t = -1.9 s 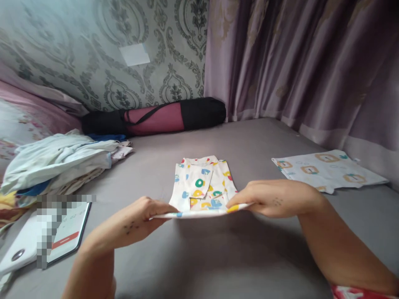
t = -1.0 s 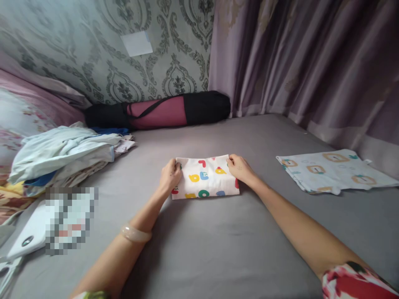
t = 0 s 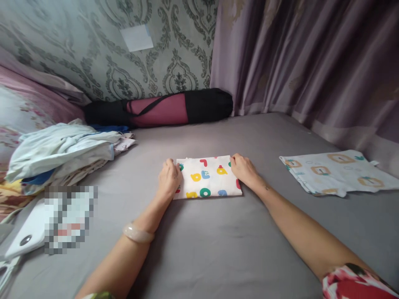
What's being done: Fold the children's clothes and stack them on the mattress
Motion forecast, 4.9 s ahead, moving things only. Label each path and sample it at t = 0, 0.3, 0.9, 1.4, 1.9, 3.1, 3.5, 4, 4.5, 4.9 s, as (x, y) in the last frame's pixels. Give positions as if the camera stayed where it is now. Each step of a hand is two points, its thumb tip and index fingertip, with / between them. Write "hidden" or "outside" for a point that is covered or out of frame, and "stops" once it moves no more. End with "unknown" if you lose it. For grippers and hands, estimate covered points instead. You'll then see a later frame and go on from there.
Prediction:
left hand: (177, 165)/(175, 163) (197, 171)/(196, 161) (204, 178)/(202, 165) (199, 173)/(200, 166) (198, 170)/(200, 164) (202, 171)/(197, 161) (201, 171)/(196, 162) (194, 169)/(185, 161) (194, 169)/(185, 160) (197, 171)/(191, 162)
right hand: (233, 159)/(233, 161) (212, 169)/(210, 157) (208, 179)/(204, 165) (203, 176)/(203, 164) (204, 173)/(204, 162) (211, 172)/(211, 160) (211, 172)/(212, 160) (218, 170)/(221, 158) (217, 169)/(221, 158) (213, 171)/(217, 159)

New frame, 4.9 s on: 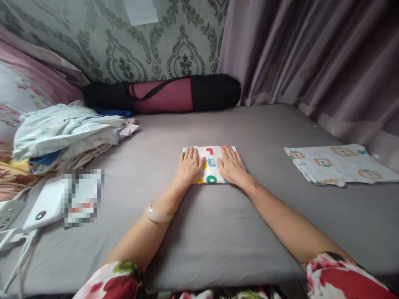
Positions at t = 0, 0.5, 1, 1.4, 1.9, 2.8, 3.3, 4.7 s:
left hand: (203, 158)/(197, 150) (189, 145)/(196, 149) (178, 142)/(188, 144) (184, 143)/(191, 144) (203, 158)/(202, 151) (193, 150)/(192, 149) (197, 147)/(196, 147) (196, 173)/(199, 170)
right hand: (219, 159)/(223, 148) (208, 163)/(209, 151) (190, 165)/(189, 152) (194, 163)/(193, 151) (207, 163)/(207, 151) (230, 150)/(228, 151) (230, 151)/(224, 142) (233, 173)/(226, 171)

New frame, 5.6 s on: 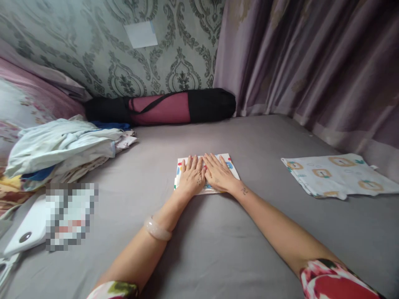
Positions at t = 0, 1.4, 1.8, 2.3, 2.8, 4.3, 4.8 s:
left hand: (204, 169)/(201, 158) (196, 163)/(189, 155) (205, 169)/(204, 160) (203, 166)/(200, 156) (203, 168)/(200, 159) (183, 173)/(178, 178) (185, 172)/(171, 161)
right hand: (207, 170)/(203, 157) (215, 162)/(216, 150) (209, 169)/(206, 158) (211, 166)/(209, 154) (211, 168)/(210, 157) (232, 165)/(234, 170) unknown

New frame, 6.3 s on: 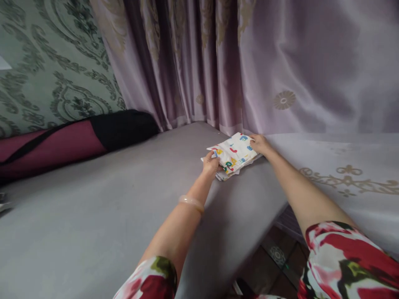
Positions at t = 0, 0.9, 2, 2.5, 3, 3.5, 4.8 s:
colorful letter-print baby shirt: (234, 152) (235, 152) (216, 160) stops
left hand: (223, 156)/(216, 150) (224, 163)/(221, 157) (117, 219)/(120, 225) unknown
right hand: (251, 142)/(246, 138) (233, 146)/(234, 143) (207, 162)/(204, 160) (155, 190)/(158, 180) (152, 194)/(154, 181) (151, 194)/(154, 181) (98, 203)/(104, 200)

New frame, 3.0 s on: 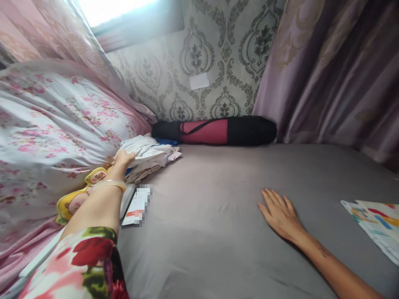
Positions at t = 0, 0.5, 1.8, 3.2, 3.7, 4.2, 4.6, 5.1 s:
white baby cardigan with bear: (141, 150) (141, 148) (230, 168) (231, 187) (238, 183) (249, 182) stops
left hand: (136, 154)/(132, 151) (140, 156)/(139, 157) (237, 135)/(235, 134) (227, 165)/(226, 165) (217, 163)/(217, 164) (220, 166)/(225, 166) (231, 166)/(228, 163) (225, 154)/(220, 156)
right hand: (261, 205)/(262, 193) (261, 204)/(262, 192) (230, 185)/(231, 185) (241, 178)/(243, 180) (276, 167)/(278, 164) (288, 161)/(289, 162) (279, 162)/(278, 164) (284, 159)/(280, 160)

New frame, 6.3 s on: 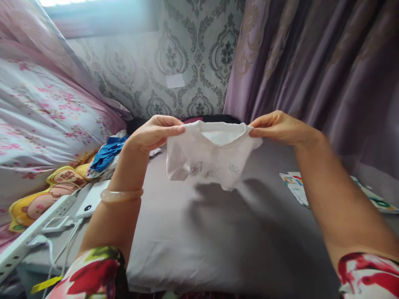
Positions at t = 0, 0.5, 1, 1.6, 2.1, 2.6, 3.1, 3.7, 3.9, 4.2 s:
white baby cardigan with bear: (213, 158) (213, 153) (214, 140) (213, 130) (214, 140) (215, 143) (214, 142) (213, 148) (213, 160) (211, 202)
left hand: (188, 129)/(185, 130) (191, 127)/(189, 129) (187, 109)/(186, 112) (189, 108)/(188, 110) (189, 109)/(188, 112) (192, 113)/(191, 116) (193, 112)/(191, 115) (177, 115)/(179, 115) (157, 110)/(159, 109) (183, 143)/(180, 148)
right hand: (243, 128)/(242, 131) (240, 126)/(239, 127) (240, 109)/(239, 110) (242, 104)/(239, 107) (239, 111)/(239, 113) (242, 115)/(241, 118) (238, 109)/(239, 115) (257, 110)/(249, 109) (273, 111)/(262, 110) (237, 144)/(236, 149)

